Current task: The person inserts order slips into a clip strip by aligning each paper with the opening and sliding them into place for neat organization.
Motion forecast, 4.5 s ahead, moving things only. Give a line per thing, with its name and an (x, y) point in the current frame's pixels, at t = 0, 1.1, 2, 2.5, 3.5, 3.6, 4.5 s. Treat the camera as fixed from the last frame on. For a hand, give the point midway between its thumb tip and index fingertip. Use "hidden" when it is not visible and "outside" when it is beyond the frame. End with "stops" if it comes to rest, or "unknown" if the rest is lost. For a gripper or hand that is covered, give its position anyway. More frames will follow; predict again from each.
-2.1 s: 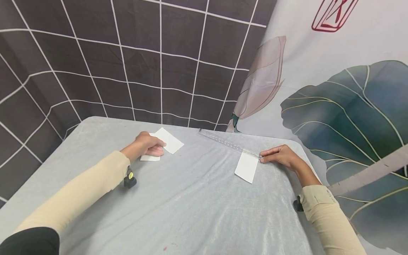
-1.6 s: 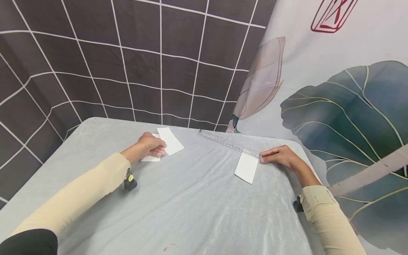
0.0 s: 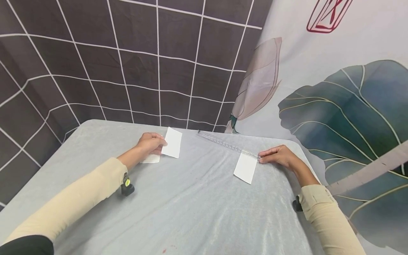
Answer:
white paper order slip: (172, 142) (173, 140) (175, 140) (176, 140) (179, 141) (179, 141) (182, 141)
left hand: (167, 143) (167, 142) (168, 141) (170, 141) (174, 142) stops

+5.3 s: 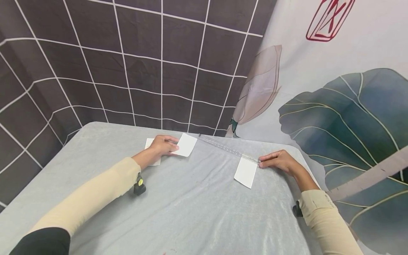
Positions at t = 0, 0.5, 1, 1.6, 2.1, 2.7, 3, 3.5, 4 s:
white paper order slip: (185, 145) (186, 145) (188, 145) (189, 145) (190, 144) (191, 144) stops
left hand: (180, 145) (182, 145) (184, 145) (184, 145) (185, 144) (187, 144) stops

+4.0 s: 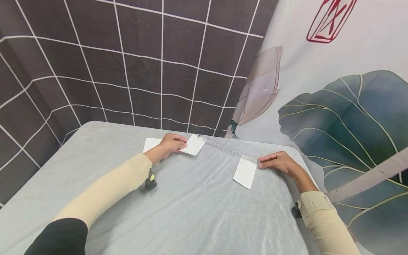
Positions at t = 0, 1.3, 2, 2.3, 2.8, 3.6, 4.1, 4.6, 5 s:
white paper order slip: (193, 145) (195, 147) (196, 147) (196, 148) (198, 148) (201, 148) stops
left hand: (189, 145) (192, 145) (193, 144) (194, 144) (195, 145) (197, 146) stops

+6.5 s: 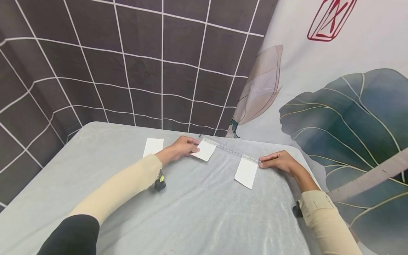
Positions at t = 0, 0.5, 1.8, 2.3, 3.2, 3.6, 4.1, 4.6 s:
white paper order slip: (205, 149) (206, 150) (207, 151) (209, 152) (210, 153) stops
left hand: (202, 148) (203, 148) (205, 149) (206, 150) (208, 150) stops

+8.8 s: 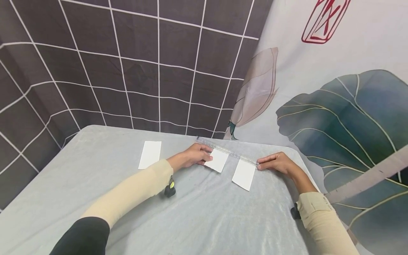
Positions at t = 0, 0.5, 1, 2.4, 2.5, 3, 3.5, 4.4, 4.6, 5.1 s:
white paper order slip: (217, 159) (217, 160) (219, 160) (222, 161) (223, 161) (224, 163) (225, 163) stops
left hand: (215, 156) (215, 156) (217, 157) (221, 159) (221, 159) (222, 159) (224, 160) stops

